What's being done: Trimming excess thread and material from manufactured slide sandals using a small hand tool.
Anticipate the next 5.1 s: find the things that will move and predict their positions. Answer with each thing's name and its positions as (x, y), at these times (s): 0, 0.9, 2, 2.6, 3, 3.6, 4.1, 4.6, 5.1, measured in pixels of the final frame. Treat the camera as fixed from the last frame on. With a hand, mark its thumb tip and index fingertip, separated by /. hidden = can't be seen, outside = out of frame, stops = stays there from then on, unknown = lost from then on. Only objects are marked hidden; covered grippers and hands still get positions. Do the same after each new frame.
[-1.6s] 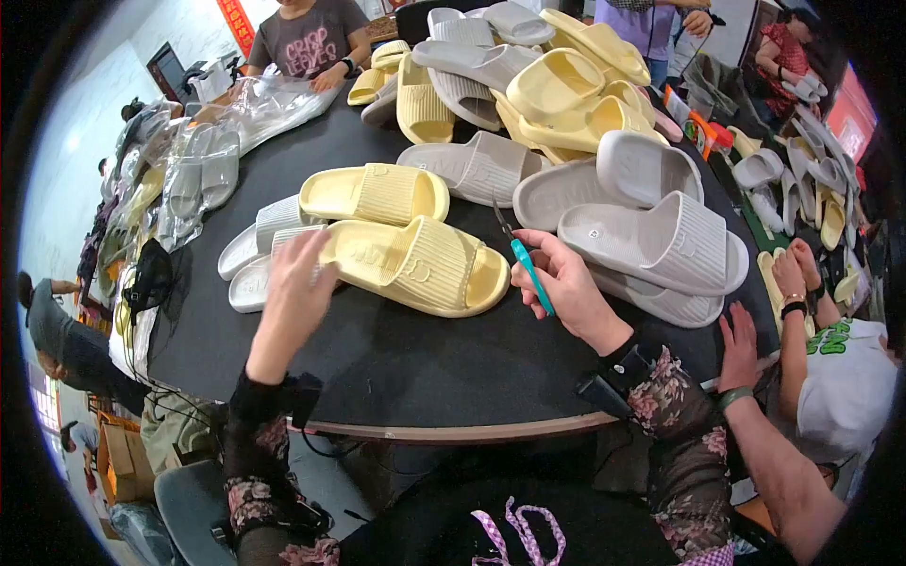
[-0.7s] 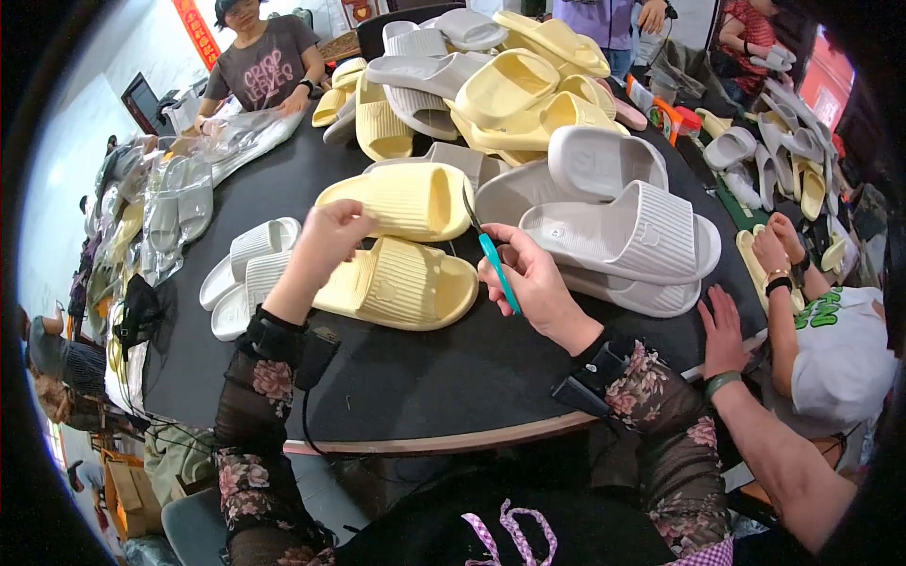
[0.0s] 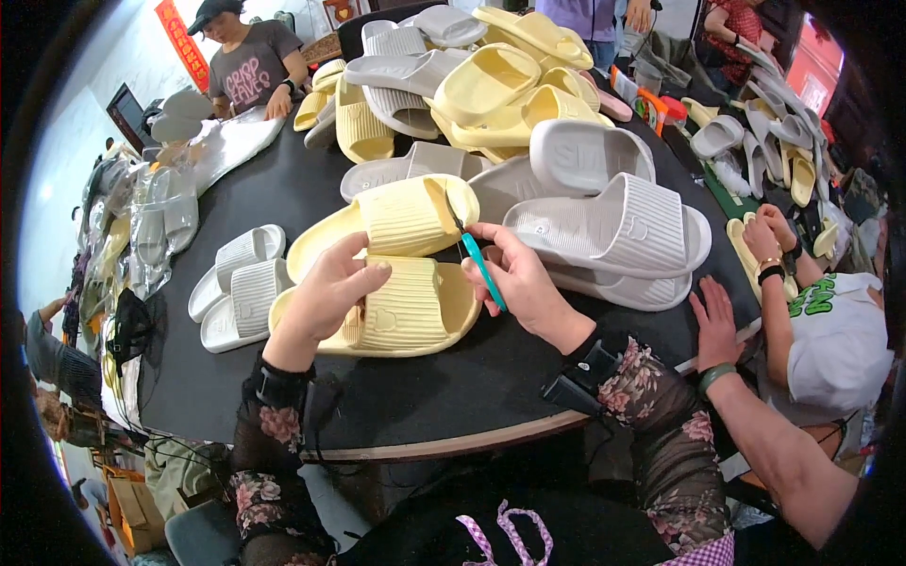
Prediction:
teal-handled scissors: (471, 249) (444, 293) (451, 292) (453, 281) (461, 269) (463, 269) (467, 260) (472, 258) (480, 257)
pair of yellow slide sandals: (385, 263) (328, 236) (354, 243) (353, 242) (362, 245) (364, 246) (370, 246) stops
left hand: (387, 267)/(390, 244) (331, 256)/(319, 231) (364, 278)/(347, 234) (366, 282)/(351, 236) (369, 286)/(359, 241) (374, 292)/(364, 245) (378, 297)/(366, 247) (384, 301)/(373, 253) (392, 302)/(381, 259)
right hand: (466, 265)/(466, 234) (445, 329)/(443, 279) (449, 313)/(446, 275) (451, 303)/(448, 266) (451, 296)/(456, 252) (456, 293)/(458, 250) (458, 283)/(462, 239) (461, 282)/(469, 233) (476, 278)/(472, 233)

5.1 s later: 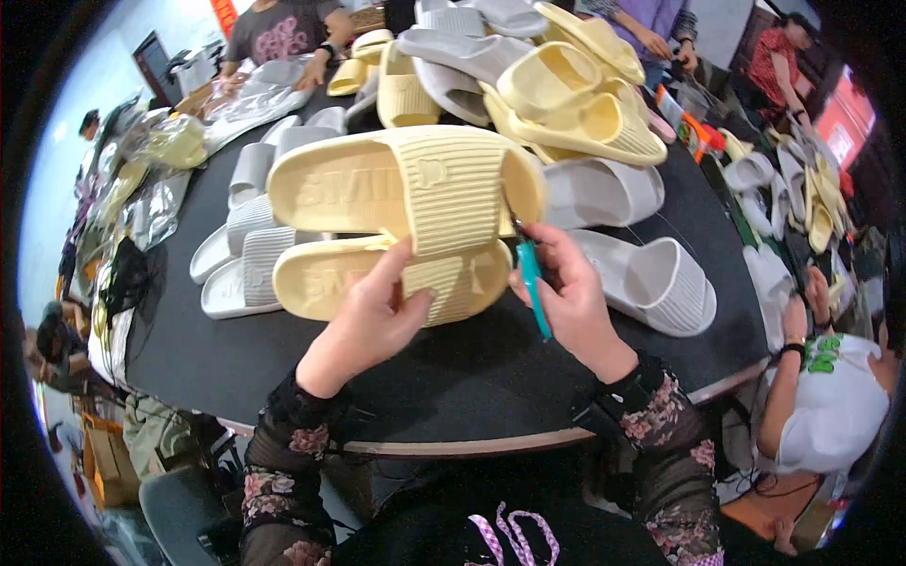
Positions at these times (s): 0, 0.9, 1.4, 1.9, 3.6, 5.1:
teal-handled scissors: (527, 258) (506, 268) (519, 284) (533, 300) (500, 272) (439, 296)
pair of yellow slide sandals: (411, 226) (417, 163) (616, 183) (626, 203) (645, 217) (645, 217)
pair of gray slide sandals: (243, 258) (243, 258) (243, 258) (243, 258) (312, 310) (321, 209)
left hand: (426, 292)/(420, 244) (417, 192)/(401, 146) (657, 202)/(641, 148) (545, 239)/(554, 192) (314, 298)/(318, 268) (329, 262)/(301, 202)
right hand: (520, 279)/(522, 231) (497, 261)/(496, 249) (500, 269)/(483, 260) (506, 269)/(499, 263) (495, 288)/(487, 262) (437, 326)/(437, 273)

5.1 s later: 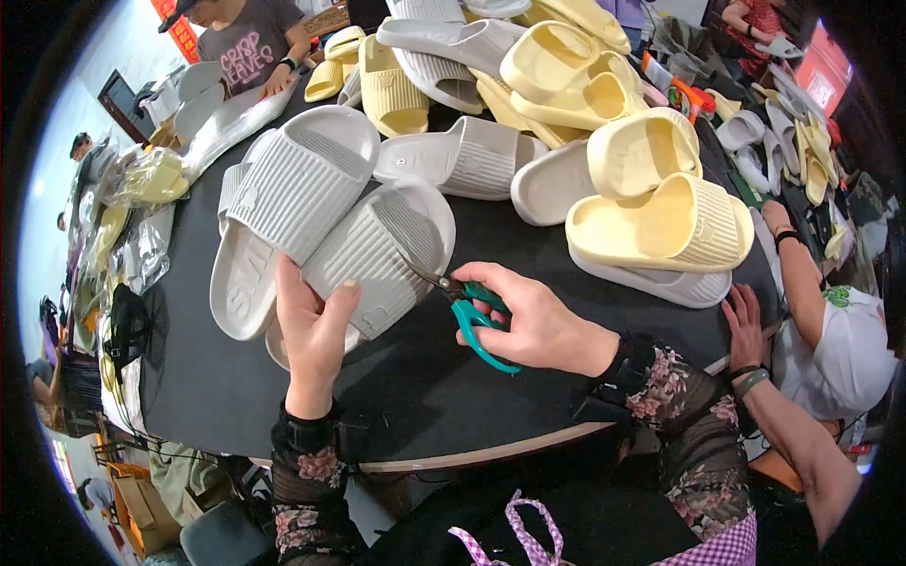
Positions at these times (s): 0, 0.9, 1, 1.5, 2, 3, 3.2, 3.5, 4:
teal-handled scissors: (466, 301) (484, 269) (483, 271) (482, 271) (484, 268) (493, 252) (503, 244) (510, 235) (489, 266)
pair of gray slide sandals: (333, 233) (314, 221) (316, 222) (318, 224) (318, 226) (331, 232) (346, 237) (361, 241) (381, 248)
left hand: (345, 284)/(303, 224) (314, 292)/(278, 228) (311, 292)/(280, 225) (308, 292)/(277, 222) (308, 291)/(277, 225) (323, 299)/(304, 229) (339, 308)/(330, 237) (351, 310)/(349, 242) (379, 321)/(375, 253)
right hand: (469, 334)/(460, 278) (485, 295)/(483, 245) (485, 296)/(481, 247) (484, 296)/(480, 252) (485, 293)/(481, 246) (493, 276)/(492, 230) (498, 267)/(501, 217) (503, 260)/(507, 212) (484, 293)/(483, 243)

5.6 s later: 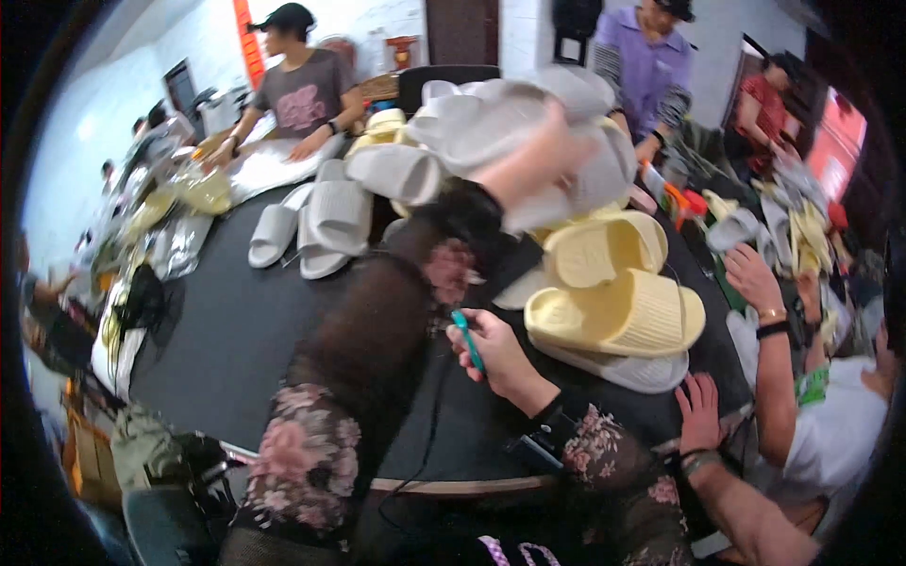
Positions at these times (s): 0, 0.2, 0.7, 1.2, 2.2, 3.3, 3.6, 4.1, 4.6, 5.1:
teal-handled scissors: (464, 331) (469, 362) (458, 330) (453, 333) (458, 323) (452, 324) (439, 341) (435, 351) (441, 343) (451, 332)
pair of gray slide sandals: (531, 149) (535, 167) (559, 215) stops
pair of gray slide sandals: (297, 231) (297, 231) (297, 231) (297, 231) (340, 325) (335, 293) (339, 288) (338, 285) (356, 293) (362, 297)
left hand: (587, 164)/(573, 117) (591, 188)/(568, 155) (368, 190)/(361, 170) (292, 270)/(289, 260) (310, 305)/(309, 291) (329, 306)/(330, 276) (326, 299)/(320, 267) (330, 317)/(313, 272) (348, 337)/(331, 286) (355, 351)/(352, 300)
right hand: (453, 329)/(451, 319) (457, 335)/(452, 327) (446, 336)/(447, 324) (445, 340)/(446, 326) (450, 332)/(450, 317) (443, 334)/(448, 306) (431, 359)/(438, 322) (432, 370)/(432, 334) (436, 360)/(437, 326) (441, 350)/(447, 314)

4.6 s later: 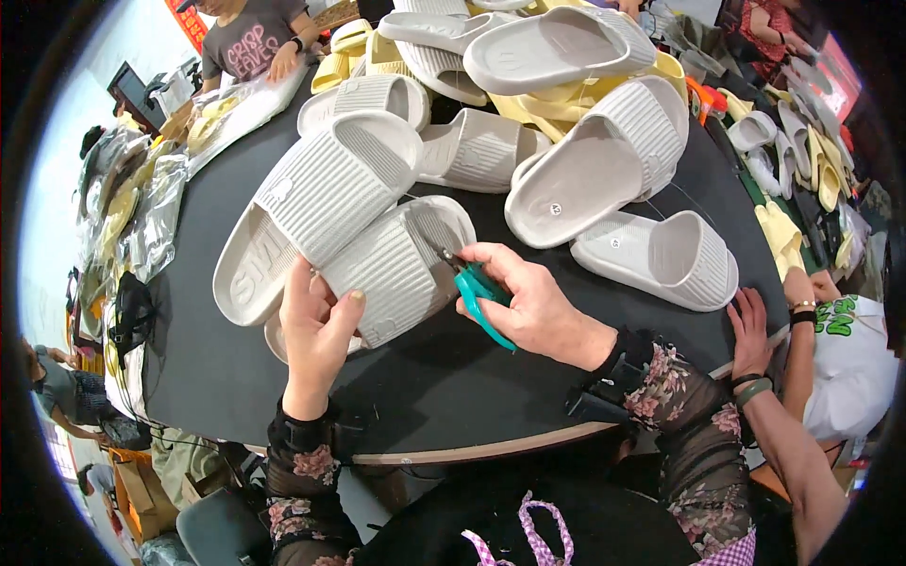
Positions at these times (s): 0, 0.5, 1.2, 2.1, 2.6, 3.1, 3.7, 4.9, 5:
teal-handled scissors: (470, 279) (481, 263) (489, 248) (495, 232) (494, 246) (604, 247) (666, 214) (612, 235) (596, 247)
pair of gray slide sandals: (351, 233) (361, 237) (372, 234) (368, 234) (398, 233) (534, 200) (608, 163) (621, 176) (621, 176)
pair of gray slide sandals: (365, 102) (365, 102) (365, 102) (365, 102) (365, 102) (365, 102) (365, 102) (334, 156) (332, 157)
left hand: (352, 294)/(318, 233) (364, 309)/(347, 246) (377, 318)/(372, 266) (354, 301)/(342, 244) (387, 269)/(386, 224) (536, 218)/(538, 203) (636, 180)/(629, 175) (330, 193)/(327, 174) (329, 192)/(323, 172)
right hand: (467, 302)/(461, 257) (473, 289)/(472, 240) (476, 278)/(484, 224) (482, 252)/(489, 213) (483, 271)/(487, 214) (590, 276)/(594, 202) (658, 227)/(653, 181) (606, 252)/(587, 209) (597, 263)/(573, 219)

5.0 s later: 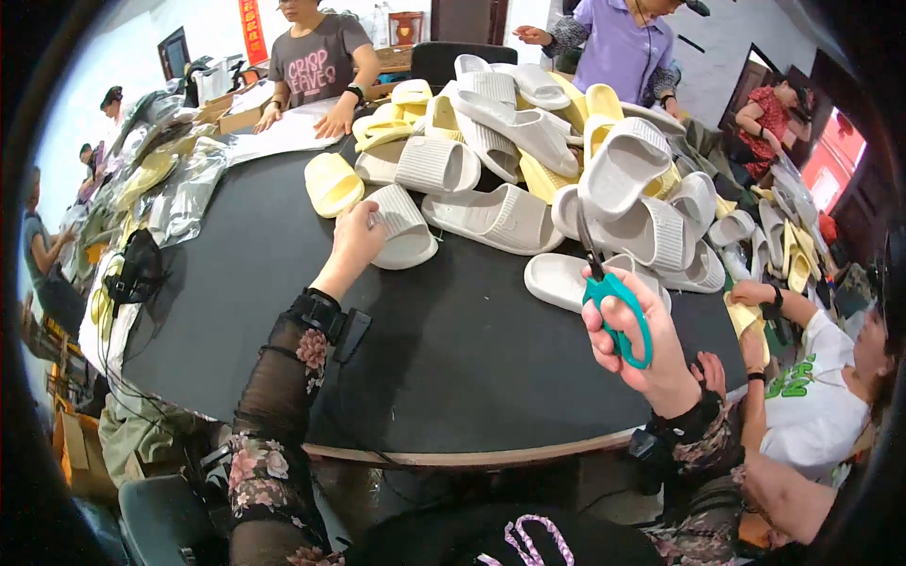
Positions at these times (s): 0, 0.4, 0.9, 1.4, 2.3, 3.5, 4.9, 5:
teal-handled scissors: (604, 289) (597, 309) (569, 206) (528, 239) (517, 283) (524, 266) (531, 259) (528, 258)
pair of gray slide sandals: (405, 194) (408, 192) (416, 230) (425, 244) (482, 318) (430, 259) (438, 263) (429, 259)
left hand: (376, 224)/(375, 206) (390, 208)/(383, 186) (408, 237)/(405, 203) (428, 242)/(424, 219) (470, 344)/(463, 293) (408, 274)/(395, 249) (410, 272)/(399, 253) (405, 269)/(391, 251)
right hand: (605, 296)/(590, 271) (588, 324)/(575, 293) (562, 219)/(547, 205) (525, 241)/(517, 230) (508, 284)/(505, 293) (512, 277)/(523, 255) (517, 270)/(525, 246) (516, 269)/(526, 245)

